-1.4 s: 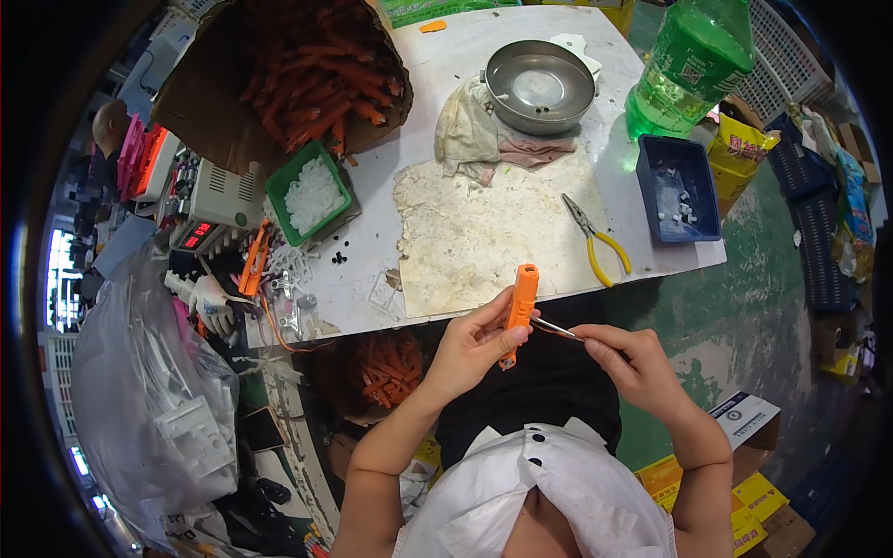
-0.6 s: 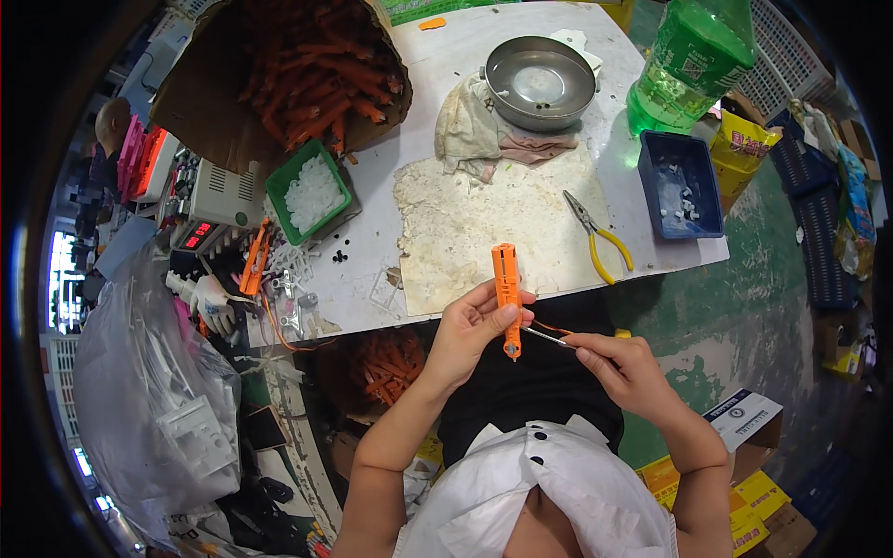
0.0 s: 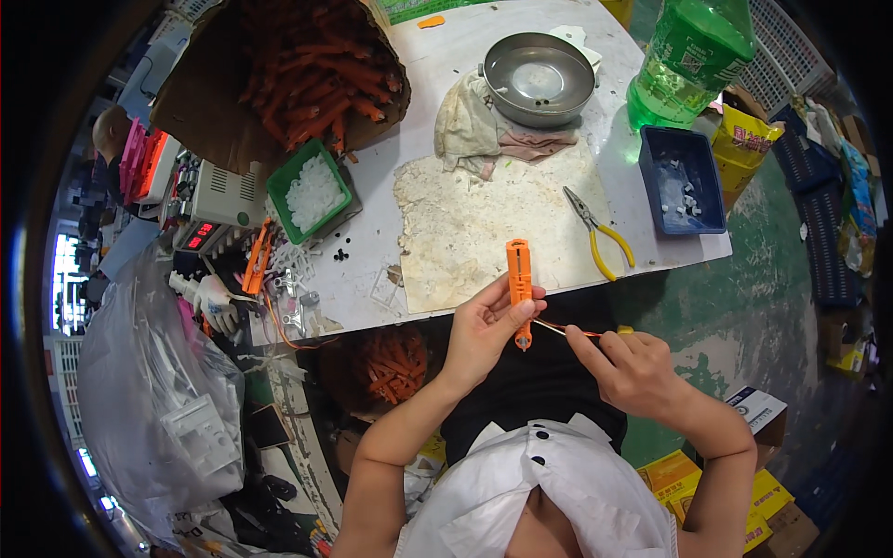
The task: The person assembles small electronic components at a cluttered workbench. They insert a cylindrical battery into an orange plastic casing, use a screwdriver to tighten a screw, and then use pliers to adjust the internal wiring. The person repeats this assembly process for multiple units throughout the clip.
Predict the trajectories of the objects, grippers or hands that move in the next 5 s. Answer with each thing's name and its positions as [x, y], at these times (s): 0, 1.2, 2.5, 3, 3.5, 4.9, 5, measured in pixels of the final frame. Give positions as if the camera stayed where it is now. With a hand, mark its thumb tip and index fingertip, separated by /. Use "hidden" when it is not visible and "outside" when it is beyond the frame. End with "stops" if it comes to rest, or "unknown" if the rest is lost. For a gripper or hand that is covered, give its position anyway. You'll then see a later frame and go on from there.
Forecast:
orange plastic casing body: [520, 293] [506, 258] [503, 267] [495, 268] [493, 270] [512, 269] [514, 269]
blue-handled screwdriver: [560, 331] [584, 167] [600, 169] stops
left hand: [527, 303]/[526, 273] [502, 258]/[505, 235] [472, 294]/[469, 271] [486, 291]/[481, 268] [477, 294]/[477, 274] [496, 308]/[506, 278] [495, 308]/[505, 277]
right hand: [598, 352]/[575, 334] [606, 197]/[599, 171] [523, 284]/[519, 260] [514, 281]/[512, 265] [515, 281]/[514, 267] [545, 282]/[546, 257] [549, 283]/[548, 260]

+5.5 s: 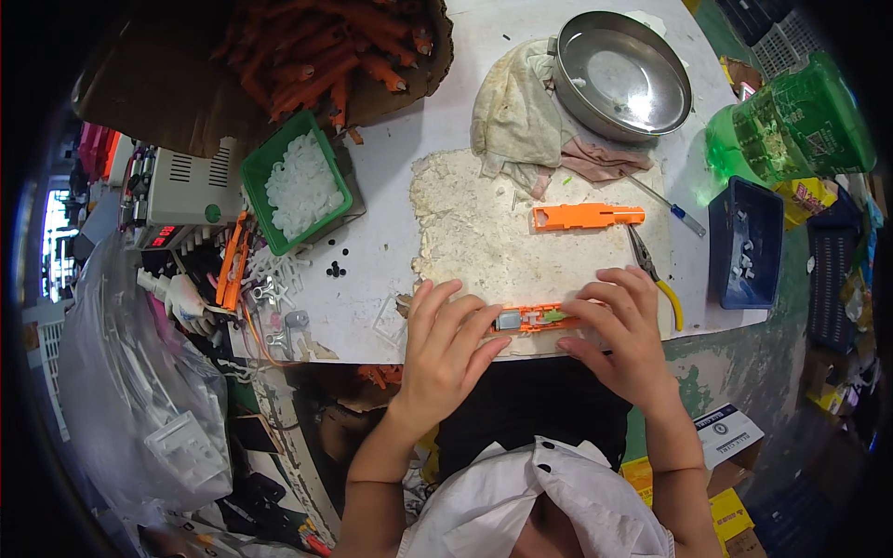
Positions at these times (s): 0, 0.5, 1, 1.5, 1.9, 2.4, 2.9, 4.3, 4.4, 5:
small silver cylindrical motor: [508, 319] [509, 319] [508, 319] [510, 319] [507, 318] [479, 359] [512, 384] [511, 313] [512, 311] hidden
left hand: [497, 342]/[495, 312] [499, 333]/[502, 309] [501, 333]/[502, 307] [500, 333]/[503, 308] [499, 331]/[499, 306] [465, 360]/[483, 333] [496, 390]/[513, 358] [496, 324]/[503, 297] [498, 327]/[505, 298] [517, 320]/[525, 301]
right hand: [569, 344]/[571, 309] [541, 335]/[544, 306] [541, 336]/[545, 306] unknown

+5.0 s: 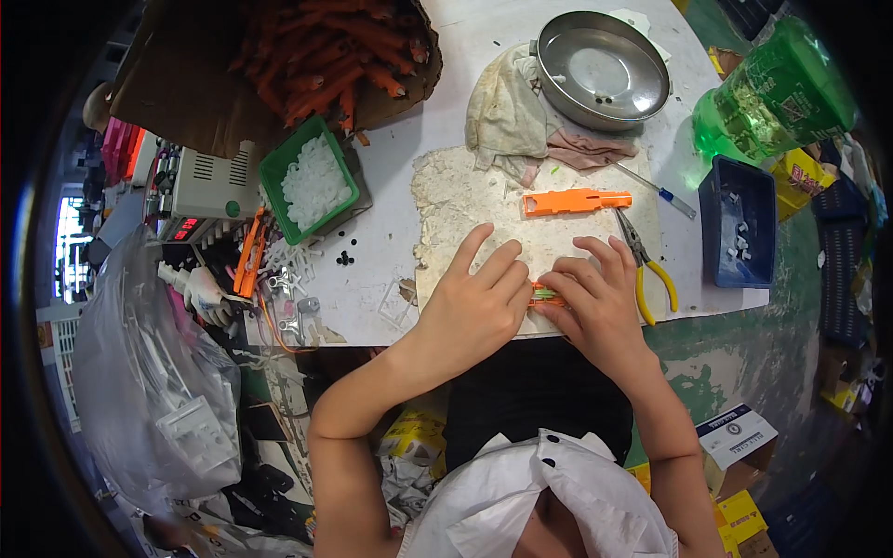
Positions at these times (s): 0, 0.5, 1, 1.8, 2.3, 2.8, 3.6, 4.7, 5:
small white plastic part: hidden hidden [533, 371] [512, 377] [553, 384] hidden hidden hidden hidden
yellow power connector with orange wire: hidden hidden hidden [616, 370] [595, 365] [650, 378] [669, 386] [689, 439] [694, 456]
left hand: [513, 303]/[519, 284] [510, 309]/[510, 295] [516, 374]/[519, 372] [512, 382]/[524, 376] [546, 386]/[555, 381] [745, 257]/[750, 237] [313, 197]/[312, 183] [682, 462]/[693, 442] [632, 466]/[657, 436]
right hand: [544, 309]/[551, 281] [534, 323]/[546, 290] [537, 372]/[546, 359] [621, 379]/[619, 378] [607, 389]/[608, 386] [666, 401]/[663, 398] [603, 401]/[603, 389] [692, 505]/[701, 494] [646, 478]/[663, 468]

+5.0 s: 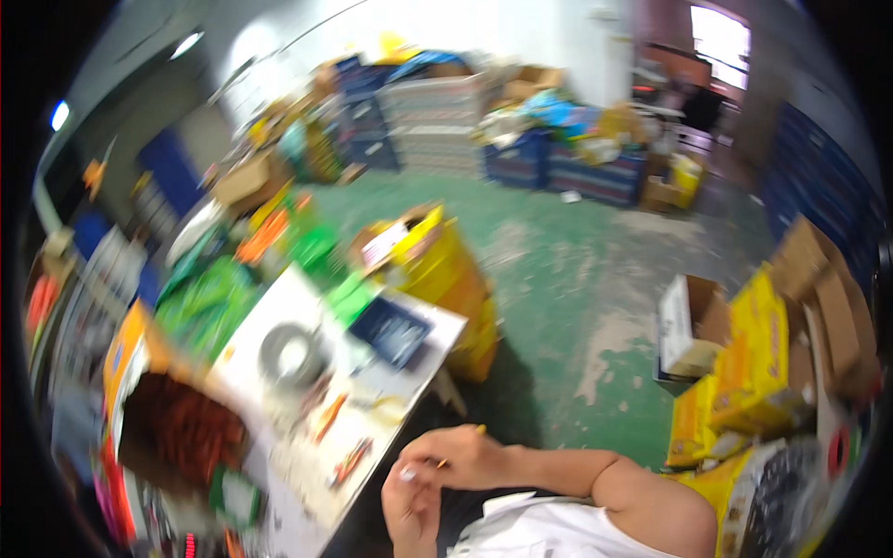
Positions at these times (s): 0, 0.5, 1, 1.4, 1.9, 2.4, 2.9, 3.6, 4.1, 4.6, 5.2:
orange plastic casing body: [350, 462] [350, 462] [350, 462] [350, 462] [350, 462] [351, 475] [359, 466] [347, 476] [358, 473] [348, 480] [360, 466]
orange plastic casing cover: [331, 417] [331, 417] [331, 417] [331, 417] [331, 417] [331, 417] [330, 424] [348, 473] [361, 471] [350, 477] [359, 463]
small white plastic part: [409, 474] [376, 477] [372, 476] [364, 482] [351, 469] [347, 475] hidden hidden hidden hidden hidden
yellow power connector with orange wire: [480, 430] [464, 442] hidden hidden hidden [477, 433] stops
left hand: [400, 474]/[418, 453] [368, 482]/[380, 476] [366, 482]/[379, 477] [363, 492]/[374, 486] [361, 504]/[365, 496] [388, 494]/[362, 479] [387, 494]/[357, 480] [350, 490]/[333, 479] [353, 493]/[342, 483] [351, 489]/[340, 479] [347, 484]/[336, 477]
right hand: [411, 470]/[407, 457] [375, 473]/[368, 465] [370, 473]/[368, 469] [364, 479]/[357, 469] [357, 468]/[350, 460] [353, 469]/[348, 463] [339, 424]/[325, 416] [364, 474]/[345, 464] [384, 446]/[387, 436] [361, 479]/[357, 459] [381, 442]/[379, 425]

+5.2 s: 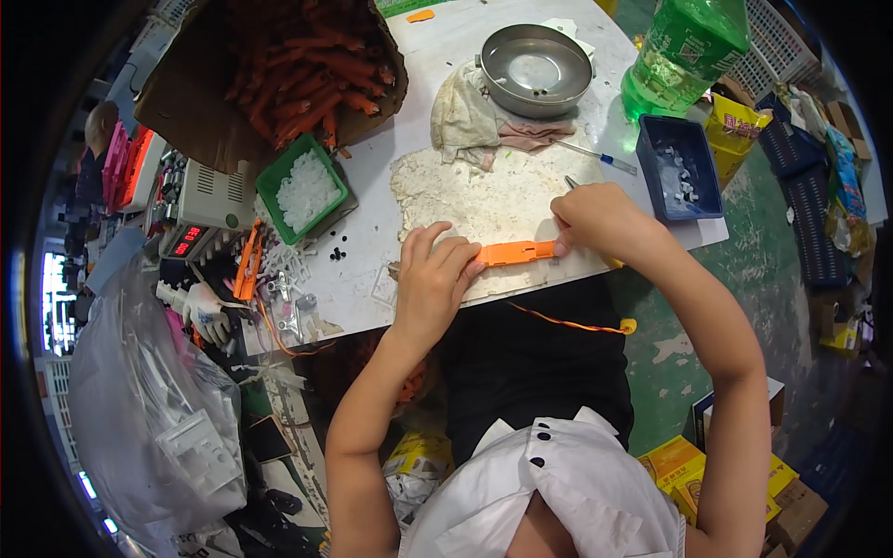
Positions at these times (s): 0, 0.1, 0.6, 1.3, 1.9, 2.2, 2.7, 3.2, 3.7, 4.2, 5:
orange plastic casing body: [513, 257] [511, 257] [523, 286] [548, 295] [538, 332] [529, 326] [506, 299] [507, 280] [499, 271] [553, 148] [564, 134]
yellow power connector with orange wire: [628, 326] [628, 326] [628, 326] [628, 326] [628, 326] [628, 326] [625, 324] [600, 317] [548, 321] hidden hidden
left hand: [479, 266]/[474, 248] [478, 268]/[473, 249] [479, 302]/[480, 282] [532, 328]/[512, 308] [537, 338]/[544, 314] [533, 350]/[542, 317] [491, 313]/[525, 290] [509, 295]/[514, 267] [518, 286]/[500, 260] [517, 237]/[474, 201] [514, 240]/[512, 226]
right hand: [558, 251]/[569, 228] [555, 253]/[565, 231] [552, 295]/[552, 264] [590, 266]/[564, 267] [549, 292]/[530, 304] [532, 278]/[509, 282] [637, 307]/[626, 310] [574, 317]/[581, 302] [512, 323]/[541, 306] [556, 196]/[579, 203] [564, 171]/[582, 187]

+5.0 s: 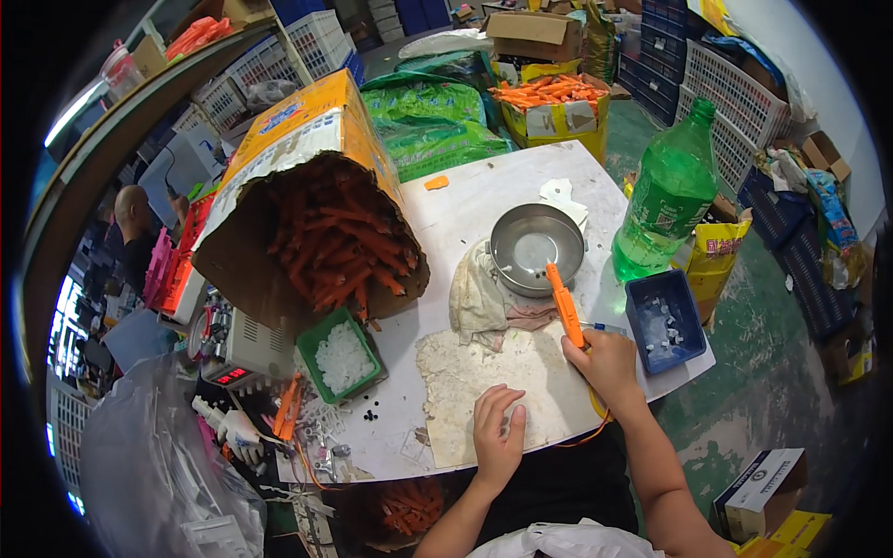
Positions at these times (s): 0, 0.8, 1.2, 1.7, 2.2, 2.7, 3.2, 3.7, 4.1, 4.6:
orange plastic casing body: [565, 307] [561, 305] [564, 305] [564, 307] [555, 305] [551, 307] [547, 290] [379, 502] hidden hidden
yellow power connector with orange wire: hidden hidden hidden hidden hidden hidden hidden hidden [570, 490] [631, 476]
left hand: [521, 408]/[521, 396] [523, 406]/[524, 397] [524, 404]/[526, 393] [487, 249]/[475, 235] [485, 227]/[483, 223] [489, 234]/[473, 222] [464, 443]/[452, 413] [504, 514]/[498, 495] [428, 463]/[426, 446] [401, 278]/[396, 267]
right hand: [565, 342]/[581, 352] [562, 339]/[574, 344] [565, 339]/[580, 349] [565, 343]/[579, 350] [556, 341]/[571, 348] [551, 342]/[564, 349] [558, 328]/[554, 345] [418, 526]/[422, 495] [569, 458]/[576, 458] [601, 468]/[606, 466]

